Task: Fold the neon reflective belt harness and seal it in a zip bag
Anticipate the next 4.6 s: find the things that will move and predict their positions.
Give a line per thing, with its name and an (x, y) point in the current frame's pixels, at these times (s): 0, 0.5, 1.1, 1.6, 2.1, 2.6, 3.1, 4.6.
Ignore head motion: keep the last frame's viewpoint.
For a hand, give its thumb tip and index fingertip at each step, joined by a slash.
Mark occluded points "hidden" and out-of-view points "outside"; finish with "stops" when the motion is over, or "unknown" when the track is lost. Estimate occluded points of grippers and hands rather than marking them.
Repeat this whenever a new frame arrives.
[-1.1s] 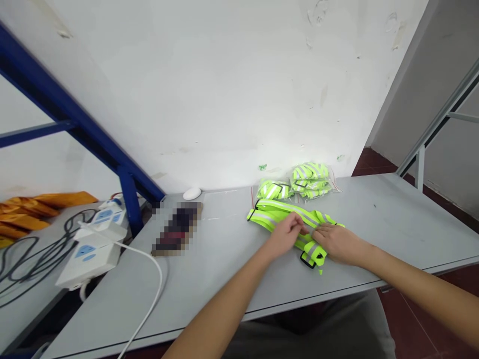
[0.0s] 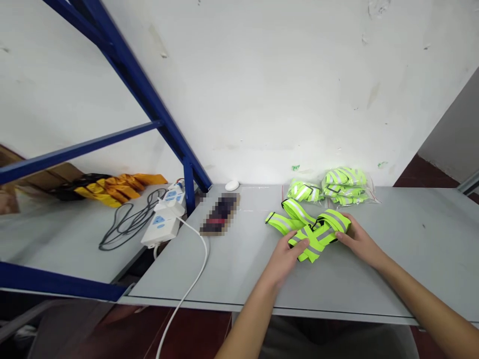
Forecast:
neon reflective belt harness: (314, 231) (305, 230) (310, 239) (311, 236) (307, 235) (320, 240) (317, 235) (308, 245)
left hand: (308, 238)/(301, 230) (300, 231)/(295, 225) (308, 234)/(306, 229) (292, 224)/(296, 224) (301, 226)/(291, 209) (325, 242)/(322, 221) (310, 224)/(311, 213) (262, 208)/(276, 204)
right hand: (334, 233)/(330, 218) (328, 221)/(317, 209) (320, 235)/(316, 213) (326, 232)/(321, 223) (320, 250)/(311, 226) (327, 232)/(322, 212) (328, 232)/(318, 231) (324, 216)/(323, 218)

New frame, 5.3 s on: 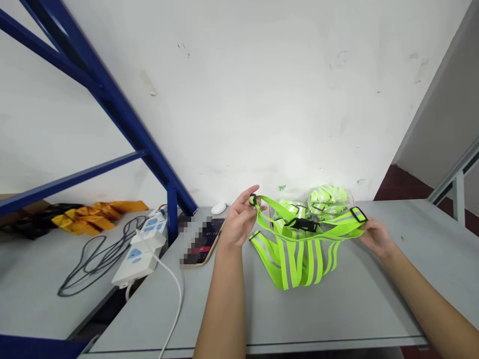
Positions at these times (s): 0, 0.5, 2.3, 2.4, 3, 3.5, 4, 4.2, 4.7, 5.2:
neon reflective belt harness: (301, 244) (314, 229) (306, 235) (307, 235) (312, 241) (311, 254) (312, 250) (312, 241) (308, 232) (315, 245)
left hand: (258, 209)/(256, 188) (269, 203)/(260, 200) (250, 201)/(253, 205) (251, 201)/(253, 205) (282, 217)/(278, 209) (283, 237)/(284, 229) (283, 233)/(275, 238) (274, 221)/(269, 222) (261, 211)/(253, 195) (284, 217)/(291, 207)
right hand: (360, 226)/(348, 214) (380, 202)/(376, 204) (359, 212)/(362, 217) (364, 206)/(368, 217) (368, 204)/(369, 208) (358, 227)/(362, 224) (360, 224)/(364, 221) (361, 219)/(366, 218) (378, 211)/(375, 204) (374, 203)/(373, 202)

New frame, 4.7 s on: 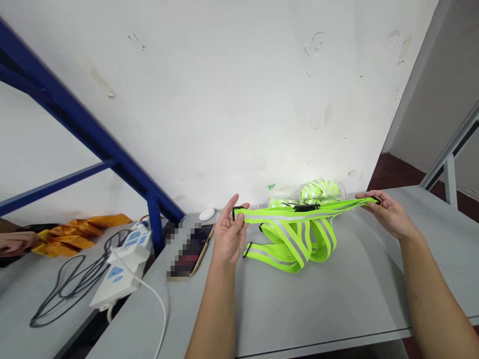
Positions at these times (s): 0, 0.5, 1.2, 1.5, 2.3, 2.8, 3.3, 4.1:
neon reflective belt harness: (298, 231) (306, 244) (309, 250) (302, 254) (335, 262) (309, 256) (301, 264) (294, 257)
left hand: (244, 214)/(236, 197) (271, 217)/(278, 206) (294, 220)/(297, 223) (281, 213)/(292, 219) (320, 278)/(323, 241) (252, 266)/(271, 245) (342, 264)/(346, 242) (344, 274)/(356, 261)
right hand: (370, 202)/(367, 195) (365, 194)/(364, 193) (345, 203)/(342, 201) (318, 266)/(305, 227) (376, 273)/(360, 270) (342, 253)/(331, 252) (355, 279)/(333, 260) (363, 250)/(358, 248)

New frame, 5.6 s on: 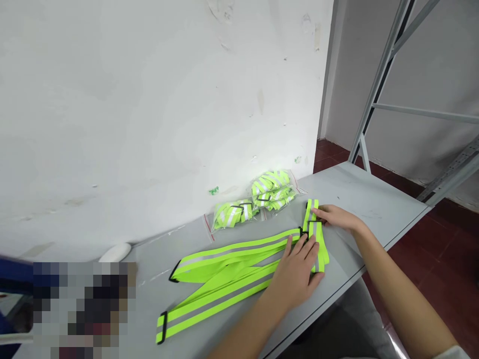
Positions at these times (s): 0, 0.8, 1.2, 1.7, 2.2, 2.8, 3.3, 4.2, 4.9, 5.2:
neon reflective belt harness: (254, 266) (254, 258) (254, 254) (252, 251) (250, 255) (250, 258) (252, 257) (267, 254) (274, 256) (261, 263)
left hand: (324, 273)/(322, 246) (329, 266)/(316, 235) (320, 254)/(315, 233) (301, 241)/(304, 224) (310, 246)/(304, 232) (301, 240)/(305, 224) (302, 239)/(301, 221) (295, 234)/(283, 230) (278, 269)/(270, 246) (297, 243)/(290, 224)
right hand: (311, 214)/(317, 220) (304, 196)/(307, 194) (320, 238)/(301, 233) (312, 257)/(300, 239) (315, 253)/(308, 237) (314, 258)/(304, 259) (305, 244)/(311, 233) (306, 223)/(309, 217) (299, 234)/(288, 217) (294, 242)/(288, 221)

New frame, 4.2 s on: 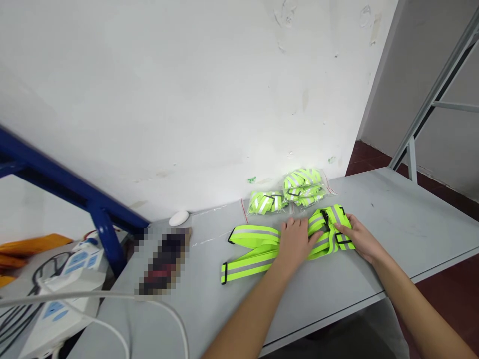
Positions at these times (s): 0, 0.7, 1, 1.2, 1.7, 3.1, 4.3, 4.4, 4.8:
neon reflective belt harness: (292, 244) (298, 247) (285, 251) (289, 249) (291, 246) (295, 240) (292, 255) (290, 253) (283, 248)
left hand: (321, 232)/(309, 225) (301, 261)/(295, 237) (323, 240)/(317, 221) (324, 238)/(319, 221) (326, 243)/(319, 222) (295, 227)/(297, 233) (285, 295)/(301, 261) (284, 291)/(300, 258) (270, 246)/(286, 240)
right hand: (334, 223)/(337, 218) (325, 232)/(315, 214) (318, 240)/(314, 218) (325, 237)/(314, 224) (321, 227)/(323, 224) (307, 262)/(295, 228) (323, 277)/(297, 269) (316, 279)/(294, 267) (291, 260)/(289, 258)

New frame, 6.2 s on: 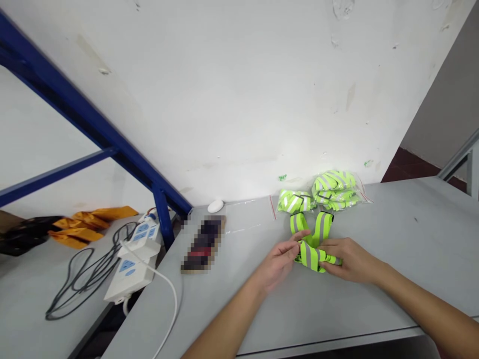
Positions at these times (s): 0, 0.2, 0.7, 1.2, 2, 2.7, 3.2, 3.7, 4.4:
neon reflective belt harness: (313, 246) (312, 246) (308, 241) (304, 236) (292, 271) (290, 263) (300, 261) (294, 259) (302, 250)
left hand: (301, 245)/(306, 254) (311, 252)/(303, 252) (313, 248)/(311, 245) (308, 251)/(304, 238) (306, 251)/(314, 247) (303, 244)/(306, 239) (310, 270)/(311, 240) (300, 256)/(303, 231) (294, 250)/(295, 259)
right hand: (322, 263)/(316, 264) (321, 262)/(318, 265) (317, 243)/(315, 236) (302, 247)/(302, 245) (300, 300)/(282, 297) (288, 287)/(290, 287) (296, 275)/(298, 275) (294, 276)/(288, 256) (297, 269)/(301, 264)

